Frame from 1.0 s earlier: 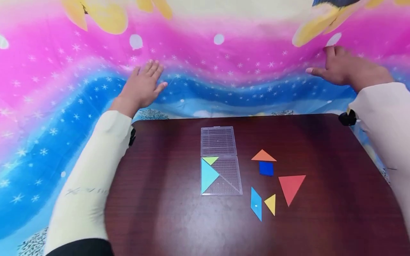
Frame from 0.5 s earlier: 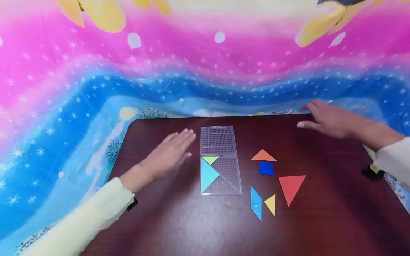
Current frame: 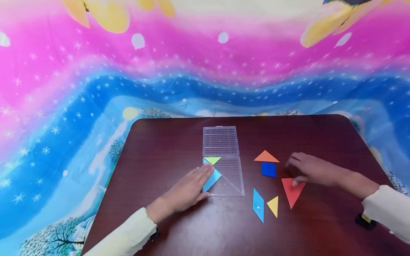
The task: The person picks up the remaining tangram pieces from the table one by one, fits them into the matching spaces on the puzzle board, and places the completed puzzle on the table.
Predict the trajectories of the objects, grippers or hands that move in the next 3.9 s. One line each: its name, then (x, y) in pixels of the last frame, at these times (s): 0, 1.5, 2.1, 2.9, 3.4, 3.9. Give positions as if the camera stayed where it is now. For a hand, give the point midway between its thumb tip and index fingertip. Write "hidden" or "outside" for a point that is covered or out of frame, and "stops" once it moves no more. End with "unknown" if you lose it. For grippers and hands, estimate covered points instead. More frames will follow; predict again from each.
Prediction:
large red triangle tangram piece: (293, 190) (297, 185) (292, 173) (255, 173) (242, 175) (234, 179)
right hand: (292, 177) (296, 178) (293, 167) (259, 167) (245, 168) (237, 171)

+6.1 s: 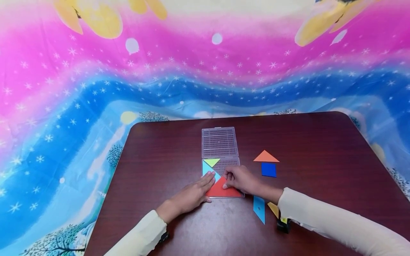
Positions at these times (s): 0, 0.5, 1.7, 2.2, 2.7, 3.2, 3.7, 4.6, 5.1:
right hand: (226, 184) (225, 185) (224, 185) (224, 184) (224, 183) (226, 183) (226, 184) (262, 166) (271, 172)

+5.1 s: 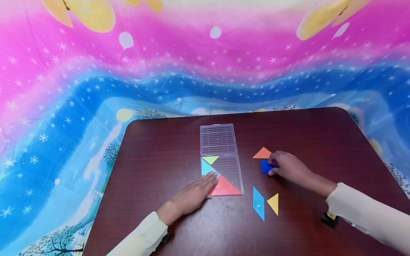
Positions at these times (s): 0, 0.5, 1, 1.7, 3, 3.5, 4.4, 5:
light blue parallelogram tangram piece: (258, 204) (258, 204) (257, 201) (250, 188) (251, 190) (251, 191) (249, 165) (233, 162)
right hand: (271, 170) (257, 198) (256, 198) (254, 192) (255, 193) (255, 191) (249, 162) (234, 152)

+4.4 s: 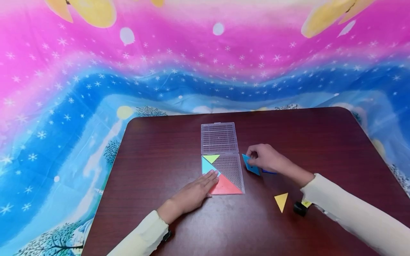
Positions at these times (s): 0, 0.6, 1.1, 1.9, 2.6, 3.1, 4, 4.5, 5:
light blue parallelogram tangram piece: (251, 165) (236, 161) (234, 162) (233, 168) (235, 173) (237, 179) stops
right hand: (251, 162) (235, 152) (232, 151) (231, 157) (233, 162) (233, 168) stops

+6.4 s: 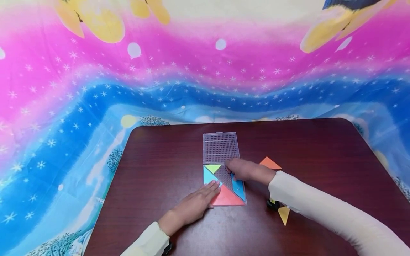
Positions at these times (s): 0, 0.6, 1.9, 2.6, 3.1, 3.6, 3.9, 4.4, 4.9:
dark blue square tangram piece: (270, 179) (270, 179) (270, 179) (272, 182) (273, 181) (265, 175) (251, 169) (234, 169) (227, 173)
right hand: (233, 178) (233, 177) (267, 175) (270, 183) (271, 178) (263, 170) (253, 166) (237, 164) (229, 168)

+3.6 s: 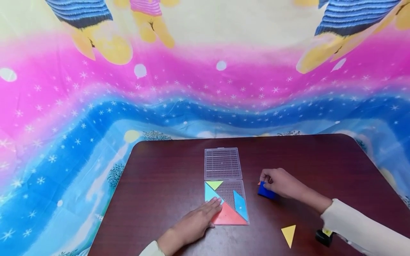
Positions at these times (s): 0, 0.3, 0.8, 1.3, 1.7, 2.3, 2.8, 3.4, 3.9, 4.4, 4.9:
dark blue square tangram piece: (267, 190) (252, 184) (235, 183) (228, 188) (226, 189) stops
right hand: (265, 185) (254, 181) (238, 179) (231, 183) (229, 184) (227, 185) (226, 186) (224, 188) (224, 188) (225, 189) (232, 181)

